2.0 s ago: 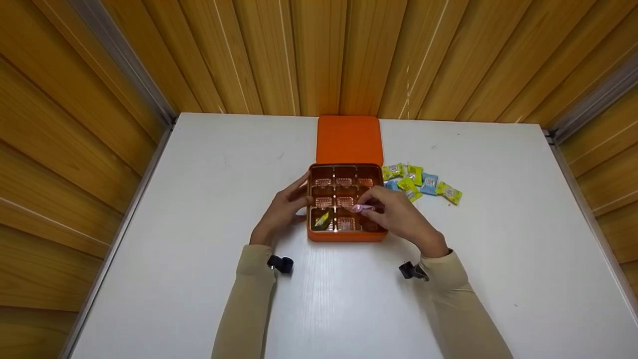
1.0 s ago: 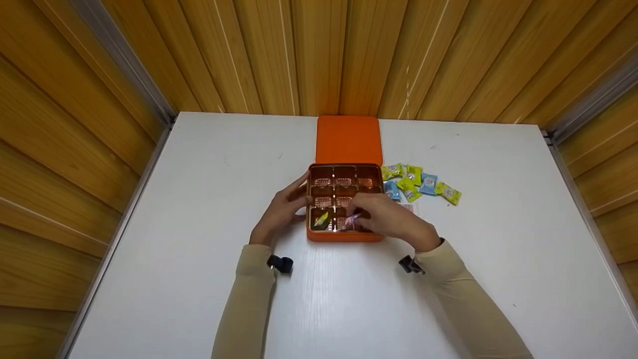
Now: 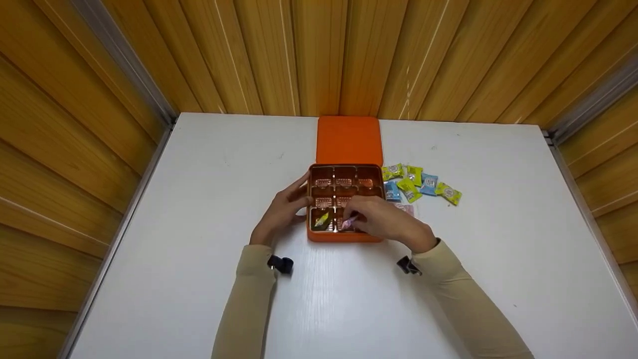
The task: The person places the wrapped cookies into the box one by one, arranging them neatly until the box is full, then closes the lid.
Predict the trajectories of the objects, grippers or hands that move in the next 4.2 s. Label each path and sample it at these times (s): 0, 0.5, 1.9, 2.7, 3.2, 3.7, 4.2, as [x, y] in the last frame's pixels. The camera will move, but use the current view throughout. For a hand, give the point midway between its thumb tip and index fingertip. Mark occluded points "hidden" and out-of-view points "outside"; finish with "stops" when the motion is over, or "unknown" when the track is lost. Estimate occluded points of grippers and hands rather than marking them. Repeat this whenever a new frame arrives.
right hand: [353, 228] [351, 228] [365, 217] [388, 210] [398, 208] [412, 205] [411, 207]

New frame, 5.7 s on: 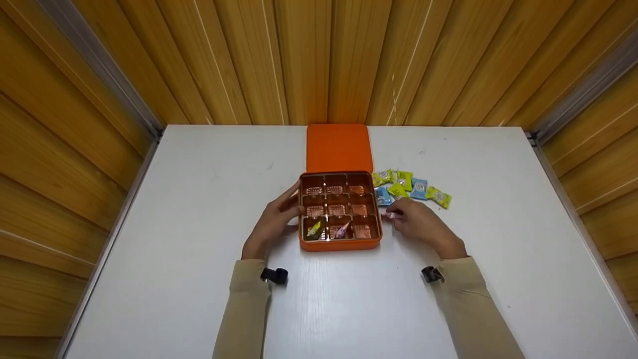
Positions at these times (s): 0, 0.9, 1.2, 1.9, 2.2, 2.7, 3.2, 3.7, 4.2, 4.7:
pink wrapped cookie: [393, 215] [394, 212] [395, 210] [396, 207] [395, 207] [387, 210] [381, 216] [373, 223] [367, 229] [367, 230]
right hand: [394, 220] [397, 216] [397, 215] [397, 212] [396, 212] [392, 216] [386, 221] [381, 227] [375, 232] [373, 235]

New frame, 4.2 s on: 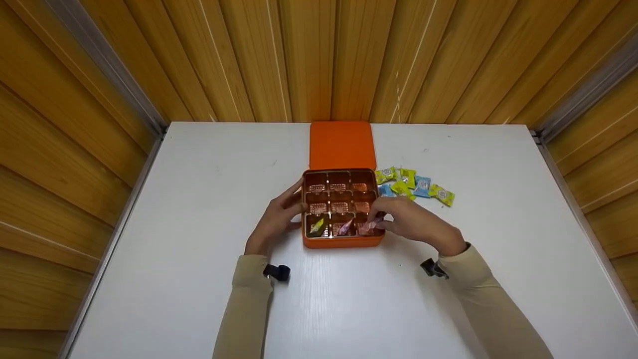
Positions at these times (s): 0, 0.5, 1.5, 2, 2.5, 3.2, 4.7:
right hand: [377, 229] [376, 232] [375, 232] [374, 232] [374, 232] [378, 226] [415, 207]

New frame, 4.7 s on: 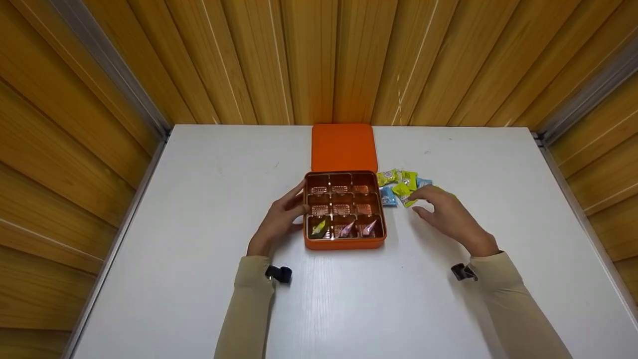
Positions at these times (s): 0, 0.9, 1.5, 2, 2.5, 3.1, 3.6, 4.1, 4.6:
right hand: [417, 209] [441, 199] [447, 201] [447, 202] [448, 203] [449, 204] [450, 203] [447, 203] [445, 199]

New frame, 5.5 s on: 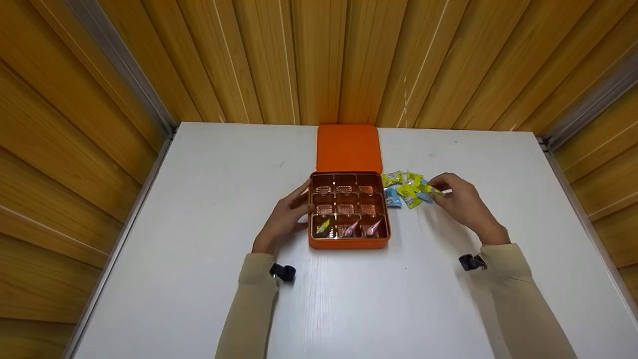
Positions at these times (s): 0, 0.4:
right hand: [436, 194] [424, 189]

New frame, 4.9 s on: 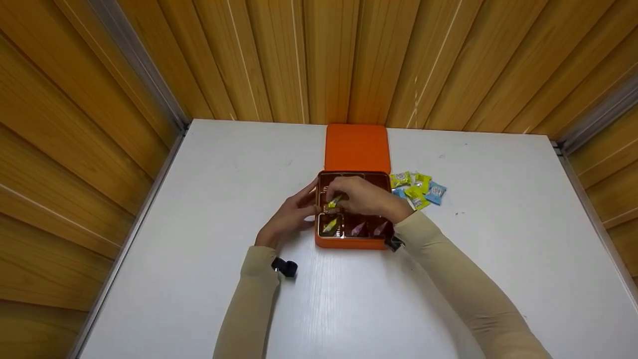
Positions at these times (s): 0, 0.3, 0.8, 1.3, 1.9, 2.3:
right hand: [337, 207] [337, 207] [336, 207] [336, 206] [344, 202] [353, 198]

